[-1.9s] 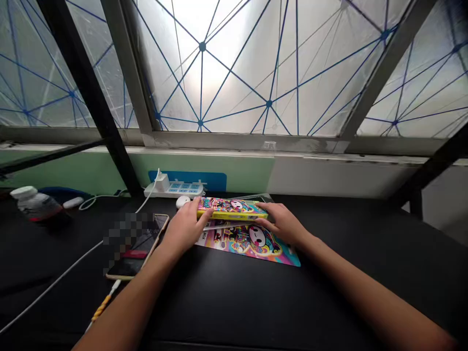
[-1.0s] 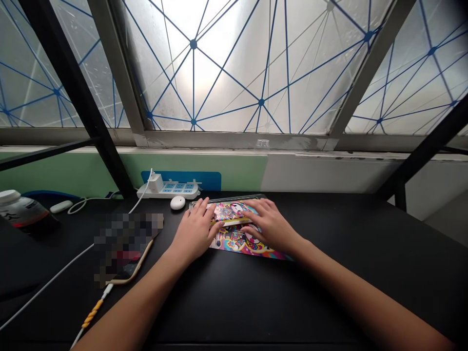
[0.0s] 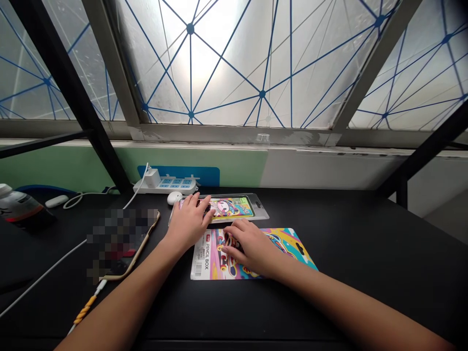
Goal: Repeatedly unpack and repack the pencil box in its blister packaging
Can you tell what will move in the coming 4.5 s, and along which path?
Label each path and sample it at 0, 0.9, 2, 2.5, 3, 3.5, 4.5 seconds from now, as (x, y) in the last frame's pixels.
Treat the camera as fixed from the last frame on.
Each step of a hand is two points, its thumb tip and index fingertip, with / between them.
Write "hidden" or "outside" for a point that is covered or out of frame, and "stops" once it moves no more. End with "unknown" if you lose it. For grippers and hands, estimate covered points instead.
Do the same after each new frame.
colorful green cartoon pencil box: (221, 208) (214, 216) (214, 222) (215, 226) (226, 226) (209, 227) hidden
printed cardboard backing card: (250, 253) (266, 257) (306, 228) (284, 231) (291, 233) (269, 232) (238, 227)
clear plastic blister tray: (223, 209) (213, 216) (214, 224) (215, 228) (227, 228) (210, 230) hidden
left hand: (212, 210)/(211, 197) (215, 209)/(213, 215) (217, 224)/(218, 213) (231, 221)/(232, 215) (198, 193)/(204, 196) (191, 191)/(206, 193) (197, 207)/(189, 188)
right hand: (224, 248)/(224, 237) (235, 228)/(247, 224) (269, 209)/(282, 215) (253, 210)/(263, 218) (270, 221)/(274, 221) (243, 217)/(247, 212) (251, 214)/(253, 213)

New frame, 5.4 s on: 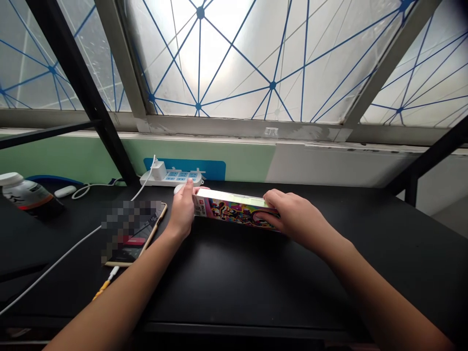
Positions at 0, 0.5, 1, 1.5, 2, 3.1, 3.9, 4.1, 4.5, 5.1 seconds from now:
colorful green cartoon pencil box: (235, 198) (230, 212) (237, 218) (240, 217) (241, 213) (238, 211) (239, 219) hidden hidden hidden
printed cardboard backing card: (238, 212) (233, 224) (239, 235) (241, 236) (242, 231) (242, 192) (247, 206) (246, 207) (250, 208) (251, 212)
clear plastic blister tray: (235, 197) (232, 209) (237, 216) (241, 215) (241, 213) (240, 212) hidden hidden hidden hidden
left hand: (190, 179)/(203, 191) (202, 185)/(199, 204) (227, 217)/(221, 201) (224, 233)/(226, 203) (226, 229)/(226, 193) (220, 201)/(208, 176) (224, 214)/(218, 218) (232, 227)/(231, 219) (224, 216)/(217, 193) (226, 216)/(217, 195)
right hand: (258, 213)/(267, 211) (266, 230)/(271, 230) (257, 227)/(257, 223) (263, 237)/(254, 205) (257, 230)/(249, 201) (262, 206)/(262, 200) (255, 226)/(245, 210) (244, 238)/(239, 208) (242, 238)/(236, 210) (249, 235)/(242, 212)

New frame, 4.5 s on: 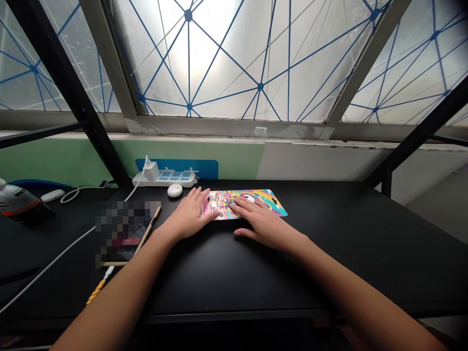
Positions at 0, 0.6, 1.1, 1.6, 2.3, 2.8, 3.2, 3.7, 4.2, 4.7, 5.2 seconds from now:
colorful green cartoon pencil box: hidden hidden hidden (207, 207) (210, 202) (221, 205) (227, 207) (224, 207) (220, 204) (218, 200) (235, 199)
printed cardboard backing card: (242, 204) (242, 207) (243, 206) (256, 206) (262, 205) (276, 205) (287, 208) (284, 211) (294, 208) (294, 236) (240, 234)
clear plastic blister tray: hidden hidden hidden (203, 210) (197, 200) (217, 208) (226, 209) (221, 210) (218, 206) (217, 201) (236, 198)
left hand: (217, 213)/(210, 191) (219, 212)/(210, 193) (221, 219)/(211, 193) (220, 219)/(210, 193) (232, 223)/(228, 196) (229, 209)/(220, 207) (219, 203)/(211, 206) (234, 218)/(229, 201) (221, 204)/(217, 200) (218, 206)/(215, 198) (237, 205)/(230, 200)
right hand: (235, 233)/(229, 206) (241, 229)/(234, 208) (231, 236)/(223, 211) (253, 223)/(245, 211) (230, 236)/(224, 204) (251, 226)/(242, 210) (257, 214)/(252, 211) (242, 223)/(229, 206) (264, 214)/(244, 200) (249, 229)/(228, 217) (200, 258)/(189, 242)

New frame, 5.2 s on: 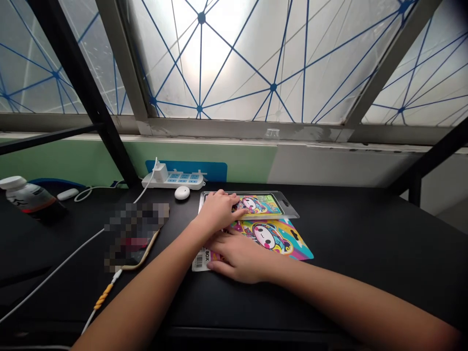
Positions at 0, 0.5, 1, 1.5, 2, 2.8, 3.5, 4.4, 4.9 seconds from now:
colorful green cartoon pencil box: (244, 205) (244, 206) (244, 205) (241, 203) (242, 204) (240, 202) (243, 247) (251, 244) (248, 246)
printed cardboard backing card: (251, 244) (251, 245) (252, 243) (244, 226) stops
left hand: (247, 211)/(239, 206) (244, 210)/(239, 203) (245, 209)/(239, 204) (239, 206)/(238, 200) (241, 206)/(238, 199) (231, 204)/(224, 191) (214, 266)/(206, 226) (212, 255)/(201, 225) (208, 257)/(206, 237)
right hand: (208, 268)/(196, 250) (207, 273)/(201, 249) (203, 263)/(202, 246) (228, 222)/(230, 229) (256, 211)/(257, 199) (259, 207)/(261, 193) (278, 273)/(271, 243) (297, 236)/(283, 226) (290, 248)/(278, 235)

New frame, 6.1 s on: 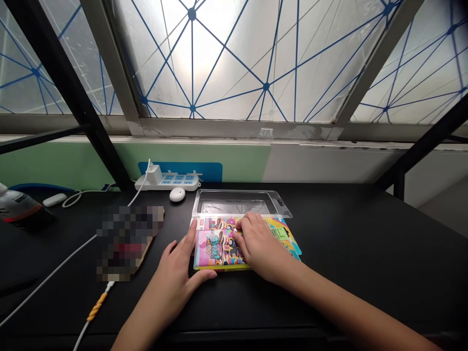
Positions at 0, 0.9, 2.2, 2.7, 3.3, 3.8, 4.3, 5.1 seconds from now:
colorful green cartoon pencil box: (241, 250) (240, 257) (246, 189) (241, 206) (232, 200) (228, 200) (222, 213) (222, 227)
printed cardboard backing card: (245, 226) (245, 226) (245, 226) (245, 226) (243, 243) (252, 256) (291, 237) (315, 233)
clear plastic blister tray: (240, 204) (240, 204) (240, 204) (240, 204) (234, 200) (229, 201) (221, 214) (220, 227)
left hand: (209, 265)/(196, 222) (199, 253)/(197, 230) (224, 199)/(214, 175) (226, 218)/(219, 199) (226, 210)/(223, 199) (226, 209)/(220, 194) (224, 211)/(221, 207) (234, 229)/(227, 221)
right hand: (236, 233)/(238, 235) (286, 306)/(275, 248) (277, 204)/(279, 188) (259, 219)/(259, 205) (241, 275)/(231, 235) (247, 231)/(256, 232) (278, 211)/(294, 222) (280, 216)/(289, 219)

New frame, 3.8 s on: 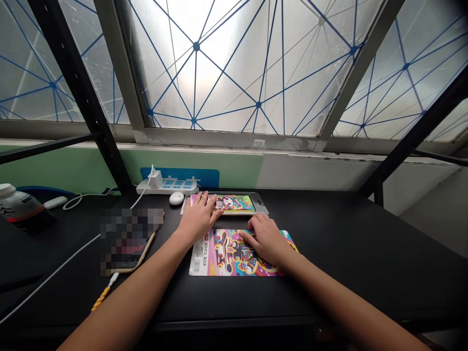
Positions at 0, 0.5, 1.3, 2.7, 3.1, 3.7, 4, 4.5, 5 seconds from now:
colorful green cartoon pencil box: (224, 203) (218, 214) (218, 227) (231, 227) (219, 226) hidden hidden hidden (234, 203)
printed cardboard backing card: (244, 253) (280, 235) (302, 231) (289, 232) (273, 232) (230, 226) (238, 228) (241, 231) (241, 208)
clear plastic blister tray: (225, 204) (217, 215) (216, 228) (231, 229) (217, 229) hidden hidden hidden (235, 202)
left hand: (222, 211)/(217, 197) (220, 213)/(217, 209) (229, 228)/(223, 222) (207, 192)/(215, 190) (173, 189)/(199, 189) (198, 205)/(198, 195) (201, 210)/(198, 196) (200, 203)/(198, 198) (190, 186)/(206, 200)
right hand: (241, 231)/(249, 232) (269, 213)/(283, 223) (271, 218)/(280, 221) (265, 217)/(268, 220) (261, 224)/(258, 210) (224, 219)/(228, 208) (269, 212)/(270, 212) (259, 219)/(264, 217) (263, 208)/(276, 209)

